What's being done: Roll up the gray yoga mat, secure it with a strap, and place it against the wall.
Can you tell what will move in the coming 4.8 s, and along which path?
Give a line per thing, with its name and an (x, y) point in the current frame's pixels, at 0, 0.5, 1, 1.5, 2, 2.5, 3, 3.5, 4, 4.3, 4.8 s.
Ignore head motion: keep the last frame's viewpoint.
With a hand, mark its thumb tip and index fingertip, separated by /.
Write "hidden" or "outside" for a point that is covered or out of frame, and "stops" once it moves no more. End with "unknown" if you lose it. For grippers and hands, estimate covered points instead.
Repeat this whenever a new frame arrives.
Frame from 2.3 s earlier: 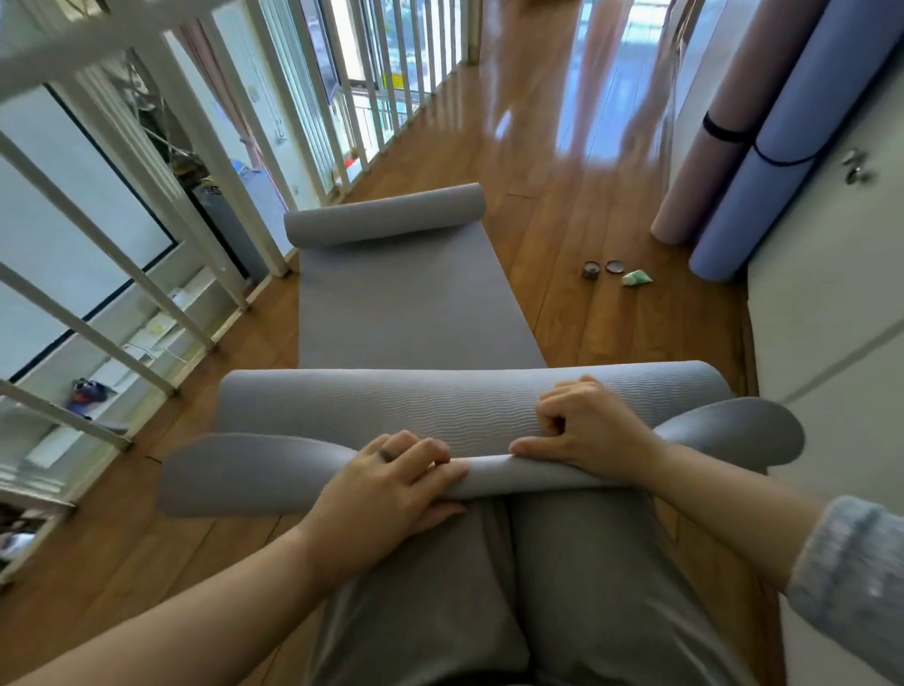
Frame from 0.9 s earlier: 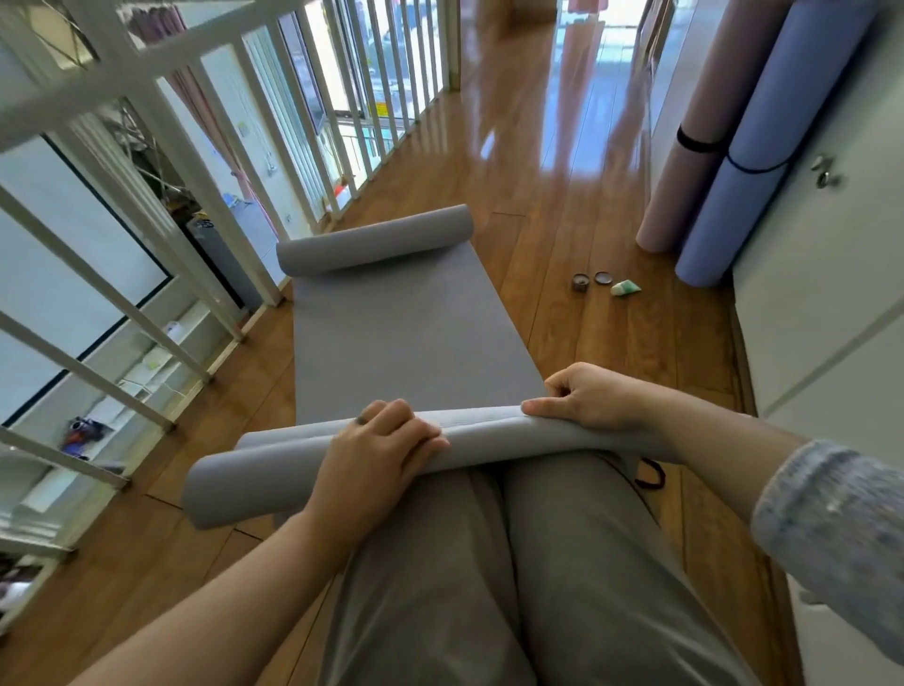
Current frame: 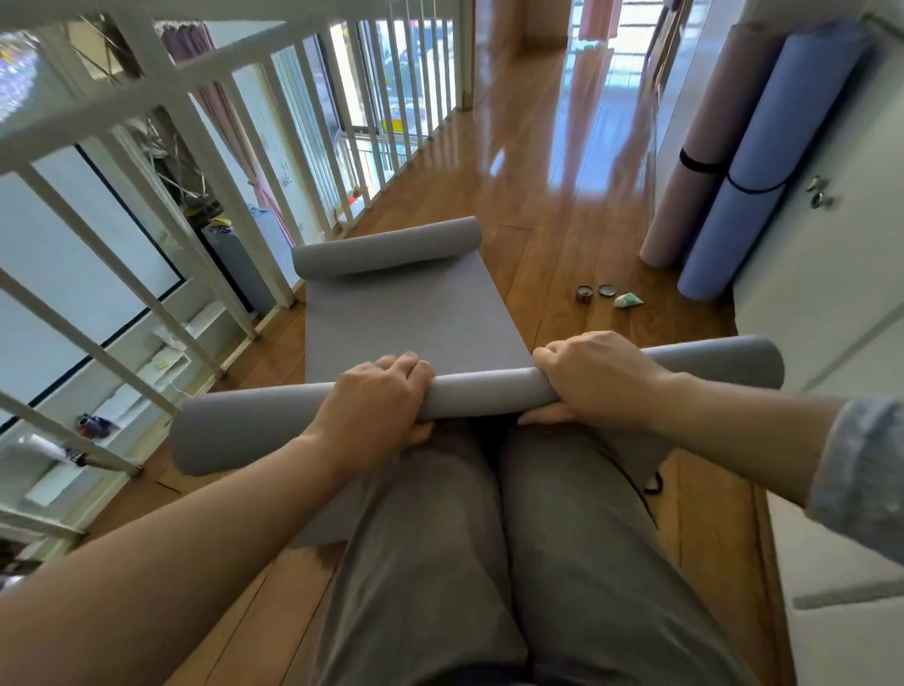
gray yoga mat: (466, 385) (465, 455) (482, 445) (480, 429) (475, 418) (484, 411) (487, 422) (485, 451) (469, 432) (481, 437) (476, 419)
left hand: (420, 437)/(415, 399) (408, 576)/(417, 521) (459, 532)/(448, 474) (456, 466)/(454, 454) (476, 453)/(459, 418) (482, 439)/(466, 400) (465, 451)/(472, 384) (493, 522)/(470, 469) (477, 505)/(457, 469) (484, 461)/(472, 428) (484, 456)/(456, 402)
right hand: (511, 416)/(534, 372) (559, 535)/(553, 504) (535, 502)/(558, 473) (524, 498)/(544, 457) (504, 433)/(522, 424) (509, 439)/(511, 397) (526, 466)/(531, 425) (500, 521)/(529, 471) (481, 446)/(501, 436) (529, 513)/(517, 439) (507, 468)/(489, 410)

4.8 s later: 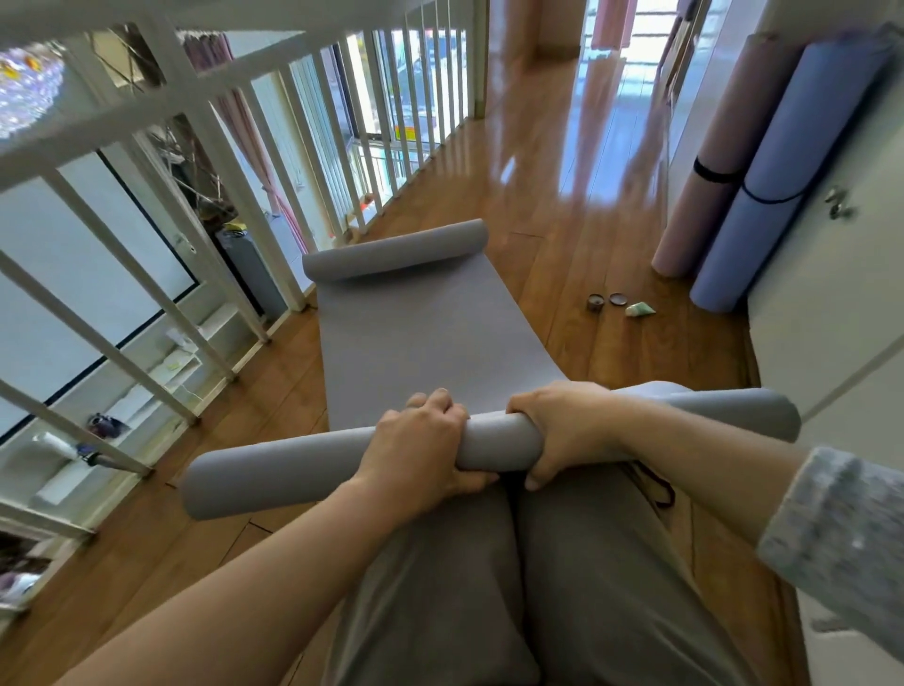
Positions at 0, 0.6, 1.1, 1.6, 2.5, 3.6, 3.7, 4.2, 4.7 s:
gray yoga mat: (489, 427) (487, 344) (517, 507) (513, 482) (511, 446) (512, 508) (514, 503) (524, 479) (523, 452)
left hand: (497, 465)/(468, 410) (465, 372)/(455, 304) (509, 621)/(486, 523) (518, 527)/(494, 466) (517, 489)/(500, 423) (506, 596)/(496, 491) (504, 583)/(494, 486) (496, 535)/(503, 445) (498, 498)/(514, 409)
right hand: (520, 478)/(502, 419) (514, 363)/(507, 311) (551, 584)/(534, 519) (534, 560)/(514, 471) (530, 481)/(521, 421) (533, 597)/(512, 487) (532, 582)/(512, 459) (554, 540)/(516, 455) (546, 499)/(530, 425)

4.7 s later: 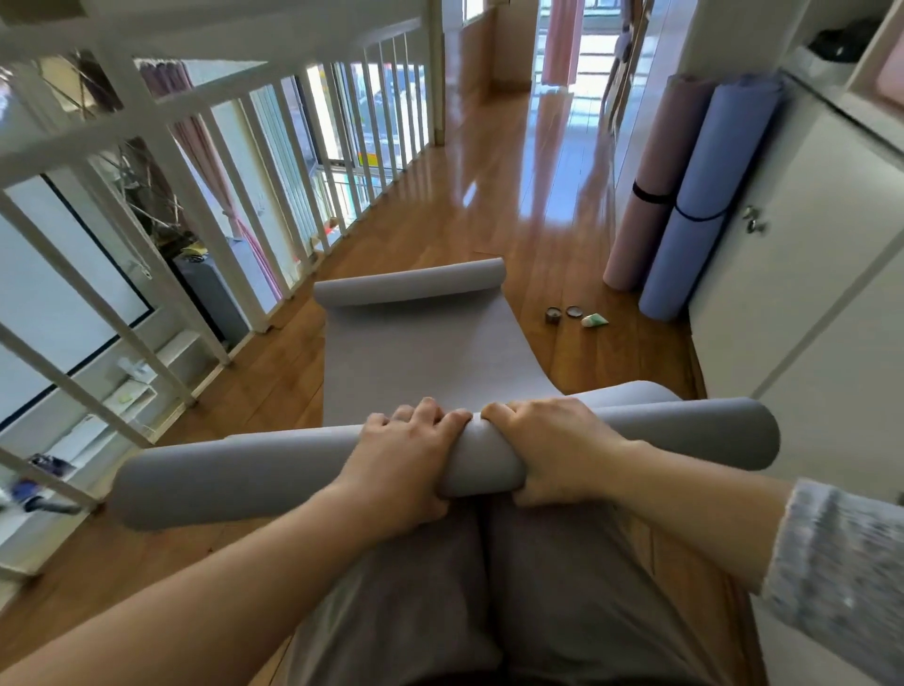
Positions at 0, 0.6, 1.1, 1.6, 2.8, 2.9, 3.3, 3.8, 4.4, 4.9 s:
gray yoga mat: (477, 444) (470, 505) (463, 480) (460, 454) (468, 498) (468, 494) (460, 464) (463, 439) (473, 432) (469, 499)
left hand: (456, 489)/(468, 405) (437, 555)/(459, 450) (470, 504)/(451, 464) (469, 489)/(450, 412) (463, 559)/(473, 452) (464, 547)/(472, 448) (461, 512)/(460, 412) (445, 473)/(450, 382) (456, 472)/(466, 355) (468, 562)/(469, 466)
right hand: (499, 486)/(484, 419) (498, 563)/(472, 483) (501, 576)/(473, 451) (484, 506)/(452, 411) (504, 569)/(468, 440) (522, 579)/(487, 447) (495, 509)/(469, 413) (480, 482)/(463, 401) (487, 480)/(471, 390) (487, 562)/(467, 473)

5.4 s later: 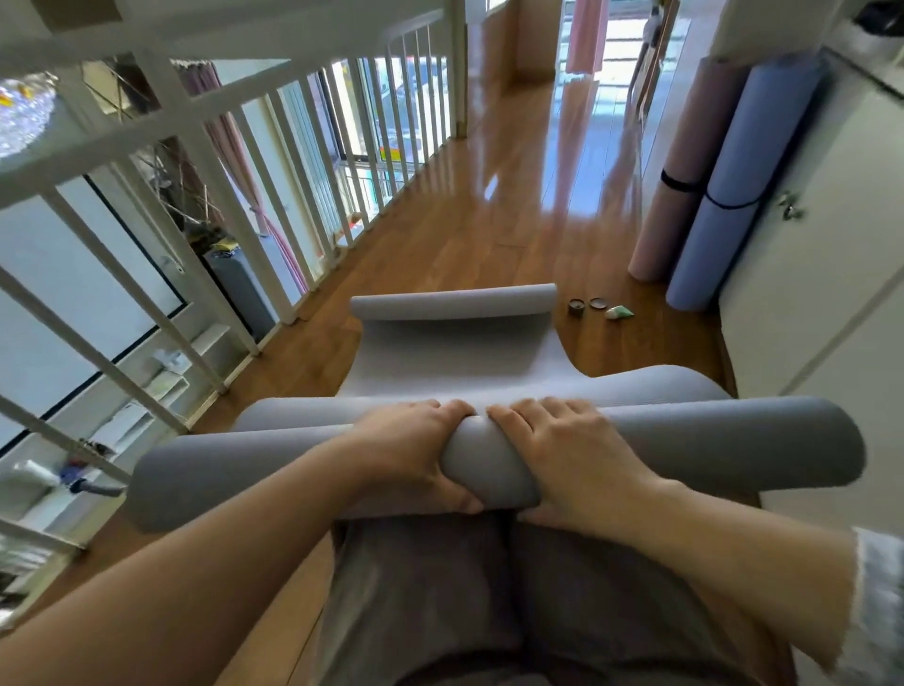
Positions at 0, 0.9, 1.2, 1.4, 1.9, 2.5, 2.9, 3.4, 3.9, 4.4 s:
gray yoga mat: (486, 453) (492, 432) (495, 433) (500, 507) (497, 473) (489, 435) (484, 424) (495, 437) (488, 474) (486, 447)
left hand: (486, 502)/(481, 415) (474, 466)/(478, 373) (475, 468)/(483, 351) (474, 548)/(494, 424) (499, 525)/(481, 408) (488, 478)/(483, 374) (481, 463)/(480, 363) (484, 478)/(481, 353) (499, 522)/(490, 418) (488, 483)/(482, 390)
right hand: (503, 509)/(480, 405) (515, 480)/(501, 394) (501, 472)/(480, 377) (510, 561)/(485, 457) (507, 520)/(484, 440) (504, 485)/(482, 396) (505, 471)/(493, 379) (508, 474)/(481, 369) (507, 528)/(481, 432) (510, 504)/(488, 394)

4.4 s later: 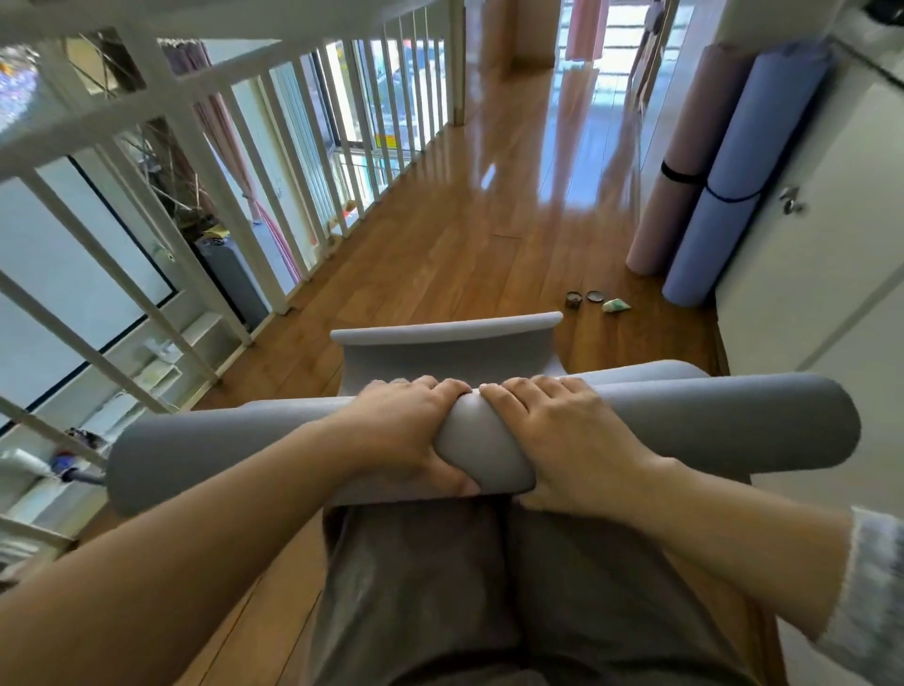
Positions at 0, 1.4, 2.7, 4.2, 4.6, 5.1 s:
gray yoga mat: (483, 444) (504, 506) (477, 419) (492, 435) (483, 410) (486, 406)
left hand: (486, 482)/(480, 386) (468, 554)/(495, 420) (476, 463)/(476, 355) (496, 488)/(482, 364) (497, 446)/(486, 348) (470, 448)/(480, 333)
right hand: (508, 502)/(485, 390) (517, 568)/(488, 444) (499, 498)/(484, 362) (495, 485)/(470, 366) (498, 485)/(495, 368) (489, 452)/(479, 342)

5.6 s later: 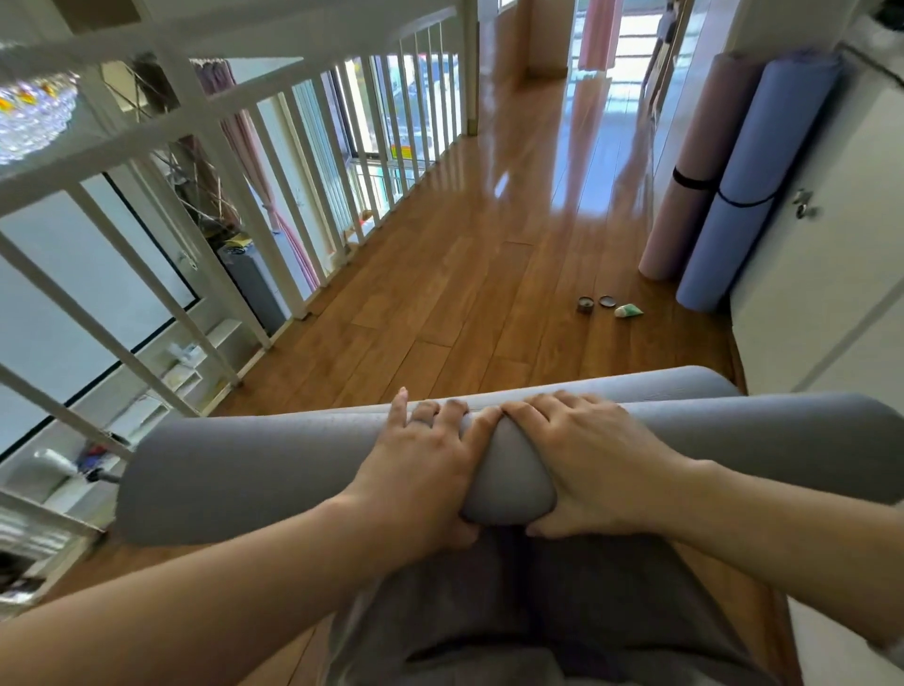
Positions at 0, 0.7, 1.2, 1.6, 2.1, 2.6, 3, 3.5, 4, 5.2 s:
gray yoga mat: (507, 472) (483, 413) (481, 389) (495, 365) (499, 472) (494, 425) (495, 397) (503, 456) (493, 441) (510, 436)
left hand: (484, 514)/(502, 389) (490, 453)/(482, 350) (478, 428)/(473, 320) (495, 399)/(480, 298) (499, 519)/(490, 396) (493, 469)/(489, 355) (475, 442)/(496, 328) (479, 501)/(503, 362) (479, 485)/(487, 361) (486, 478)/(504, 336)
right hand: (505, 526)/(488, 399) (492, 472)/(472, 342) (493, 442)/(475, 319) (506, 409)/(481, 301) (512, 534)/(483, 401) (511, 490)/(477, 349) (503, 443)/(485, 347) (519, 513)/(484, 403) (509, 515)/(482, 372) (521, 498)/(494, 358)

